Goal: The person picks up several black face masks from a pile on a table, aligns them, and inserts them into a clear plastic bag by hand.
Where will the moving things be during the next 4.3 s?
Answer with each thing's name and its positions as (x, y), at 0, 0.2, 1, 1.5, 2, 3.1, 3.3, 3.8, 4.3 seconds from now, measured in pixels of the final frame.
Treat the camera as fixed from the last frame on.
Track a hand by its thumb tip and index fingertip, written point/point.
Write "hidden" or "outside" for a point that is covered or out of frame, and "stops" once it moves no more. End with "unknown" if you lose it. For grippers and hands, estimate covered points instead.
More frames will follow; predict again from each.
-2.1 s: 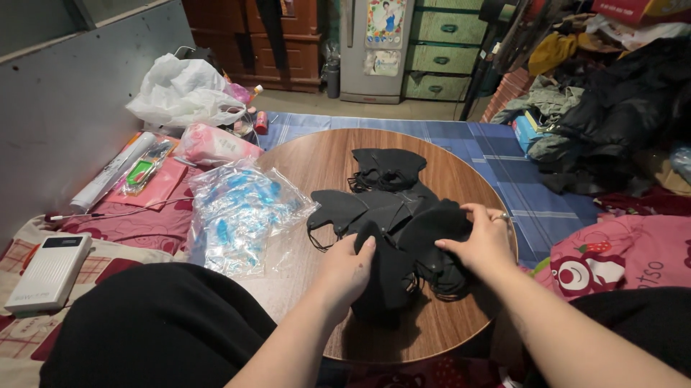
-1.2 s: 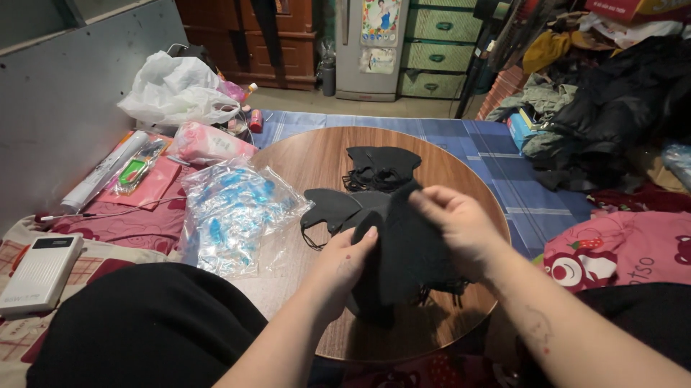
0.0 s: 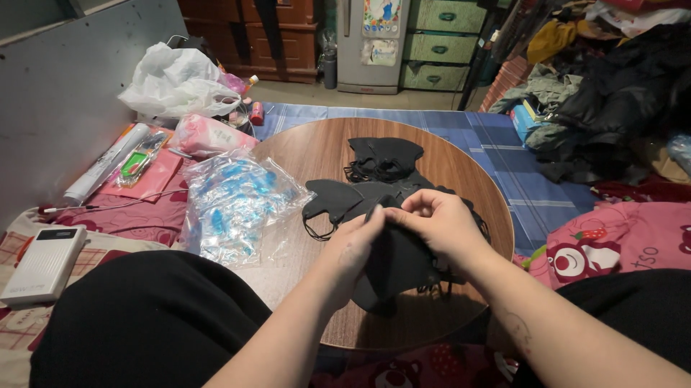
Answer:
stack of black face masks: (393, 253) (393, 251) (386, 242) (376, 235) (378, 241) (379, 243) (374, 248) (382, 246) (386, 249)
black face mask: hidden hidden hidden (438, 229) (434, 219) (419, 204) (387, 239) (385, 246) (388, 249)
left hand: (379, 199)/(399, 218) (388, 209)/(398, 218) (384, 204)/(389, 210) (363, 200)/(363, 203) (363, 212)/(359, 214) (373, 210)/(373, 215) (387, 215)/(388, 220) (352, 186)/(371, 217) (375, 189)/(382, 215)
right hand: (390, 215)/(403, 215) (392, 215)/(405, 214) (385, 222)/(387, 219) (423, 199)/(439, 194) (435, 231)/(469, 203) (423, 178)/(418, 182) (380, 223)/(382, 218) (381, 228)/(383, 220) (384, 228)/(389, 222)

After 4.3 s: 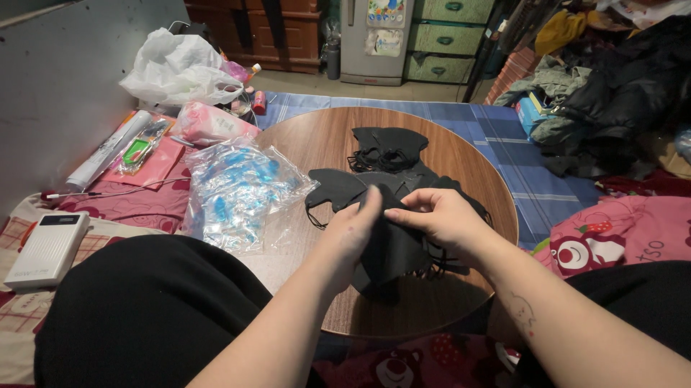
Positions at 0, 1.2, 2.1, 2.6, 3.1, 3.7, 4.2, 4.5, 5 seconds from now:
stack of black face masks: (391, 239) (379, 228) (384, 233) (381, 232) (380, 235) (390, 235) (395, 237) (392, 232) (376, 212)
black face mask: hidden hidden (447, 209) (429, 188) (397, 230) (394, 235) (398, 237) (394, 232) hidden
left hand: (381, 178)/(387, 206) (360, 199)/(355, 203) (367, 206)/(367, 211) (368, 202)/(370, 209) (386, 181)/(396, 208) (360, 171)/(381, 204) (384, 184)/(390, 206) (388, 191)/(392, 201) (350, 179)/(352, 187)
right hand: (389, 218)/(394, 212) (414, 193)/(424, 198) (445, 215)/(476, 170) (435, 162)/(437, 166) (390, 213)/(391, 209) (388, 215)/(393, 209) (395, 216)/(404, 212) (390, 210)/(395, 191) (413, 194)/(420, 190)

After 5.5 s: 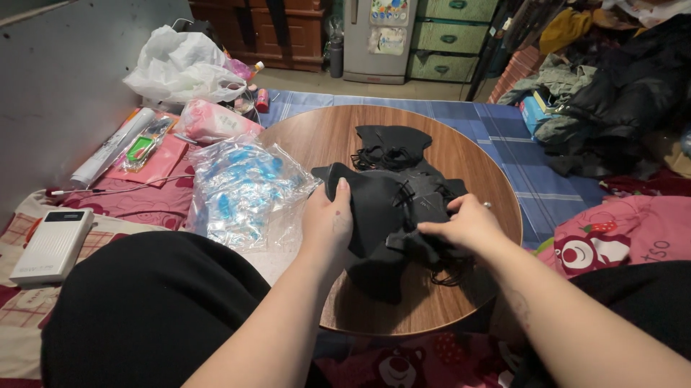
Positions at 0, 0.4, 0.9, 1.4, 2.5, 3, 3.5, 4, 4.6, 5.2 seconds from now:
stack of black face masks: (373, 209) (376, 212) (378, 215) (385, 223) (392, 224) (393, 228) (376, 202) (367, 213) (374, 218) (375, 217)
black face mask: (432, 220) (432, 217) (447, 161) (396, 218) (394, 224) (395, 228) hidden hidden hidden hidden
black face mask: hidden hidden hidden hidden hidden hidden hidden (421, 204) (430, 205) (442, 227)
left hand: (341, 174)/(343, 183) (349, 179)/(347, 189) (357, 179)/(353, 190) (392, 179)/(399, 196) (392, 191)/(389, 200) (403, 189)/(392, 203) (369, 175)/(368, 198) (348, 186)/(344, 202) (354, 190)/(347, 203) (357, 191)/(352, 204)
right hand: (419, 225)/(453, 210) (418, 213)/(436, 203) (461, 146)/(458, 152) (391, 202)/(395, 192) (391, 203)/(397, 177) (397, 194)/(388, 179) (407, 189)/(406, 177) (432, 197)/(437, 195) (426, 203)/(441, 192) (460, 219)/(475, 226)

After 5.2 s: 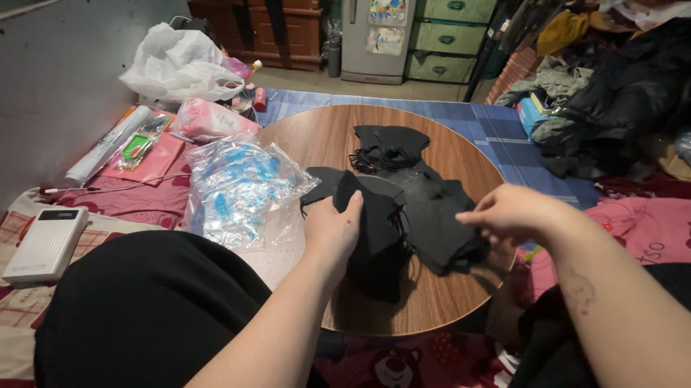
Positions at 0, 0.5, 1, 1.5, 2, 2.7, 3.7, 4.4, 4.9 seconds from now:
stack of black face masks: (375, 218) (373, 220) (374, 220) (374, 219) (369, 213) (392, 225) (399, 225) (360, 204) (365, 205)
black face mask: (441, 228) (430, 224) (431, 224) (432, 205) (405, 212) (400, 224) (403, 225) hidden hidden
left hand: (357, 192)/(351, 205) (358, 193)/(355, 208) (358, 193)/(355, 208) (355, 191)/(352, 205) (382, 192)/(379, 208) (363, 168)/(396, 204) (400, 190)/(396, 195) (337, 174)/(340, 183) (344, 173)/(340, 183)
right hand: (459, 220)/(474, 228) (430, 240)/(436, 198) (432, 242)/(443, 204) (431, 201)/(450, 191) (402, 198)/(399, 195) (393, 214)/(400, 211) (396, 196)/(403, 182) (433, 196)/(445, 184) (426, 240)/(434, 202)

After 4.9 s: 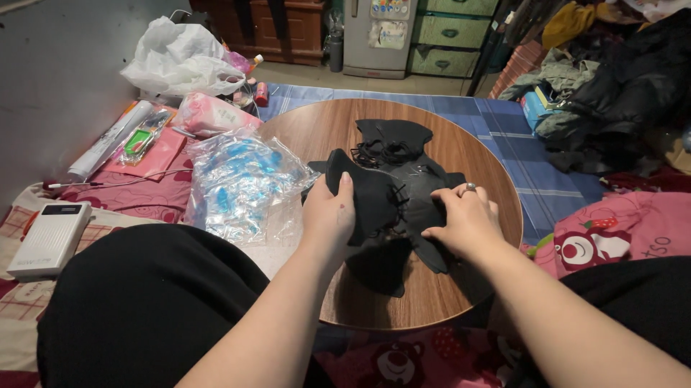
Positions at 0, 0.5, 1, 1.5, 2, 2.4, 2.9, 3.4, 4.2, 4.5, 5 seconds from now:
stack of black face masks: (367, 199) (368, 199) (374, 206) (393, 217) (397, 219) (398, 223) (396, 224) (379, 202) (369, 205) (370, 205) (386, 219)
black face mask: (432, 226) (434, 225) (413, 203) (402, 216) (402, 218) (402, 223) (399, 224) hidden hidden hidden hidden
black face mask: hidden hidden hidden hidden hidden hidden hidden (441, 239) (434, 227) (433, 203) (402, 217)
left hand: (346, 167)/(342, 177) (346, 171)/(343, 178) (378, 177)/(379, 190) (383, 162)/(404, 193) (380, 162)/(397, 191) (400, 169)/(399, 193) (398, 186)/(396, 195) (355, 177)/(344, 181) (343, 180)/(341, 187) (349, 180)/(352, 189) (387, 184)/(389, 196)
right hand: (428, 235)/(436, 196) (429, 210)/(444, 200) (416, 174)/(417, 177) (397, 203)/(402, 198) (398, 203)/(404, 201) (400, 205)/(414, 193) (389, 212)/(394, 202) (416, 185)/(421, 189) (429, 217)/(441, 202) (436, 182)/(437, 181) (395, 208)/(396, 207)

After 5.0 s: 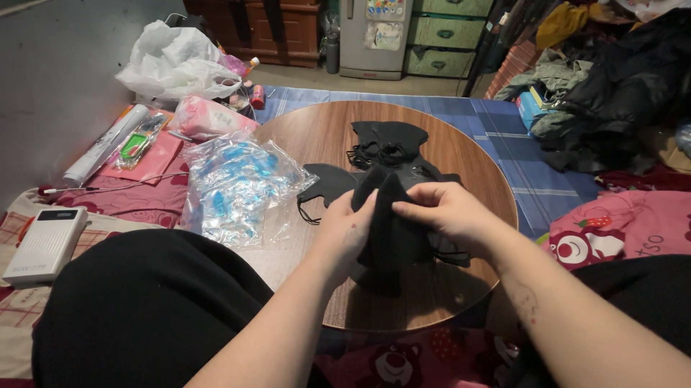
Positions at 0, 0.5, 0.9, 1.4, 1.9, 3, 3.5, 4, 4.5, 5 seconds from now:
stack of black face masks: (380, 220) (390, 222) (388, 222) (391, 226) (390, 226) (392, 212) (396, 213) (394, 218) stops
left hand: (381, 185)/(383, 197) (369, 168)/(387, 200) (356, 169)/(383, 193) (381, 175)/(387, 199) (392, 190)/(389, 197) (282, 225)/(269, 231) (280, 231)/(262, 231) (285, 233)/(263, 223) (288, 218)/(271, 223) (283, 210)/(278, 205)
right hand: (389, 209)/(390, 208) (389, 206)/(394, 201) (388, 205)/(395, 200) (386, 211)/(396, 209) (385, 205)/(390, 199) (392, 197)/(395, 194) (397, 195)/(401, 198) (392, 202)/(398, 208) stops

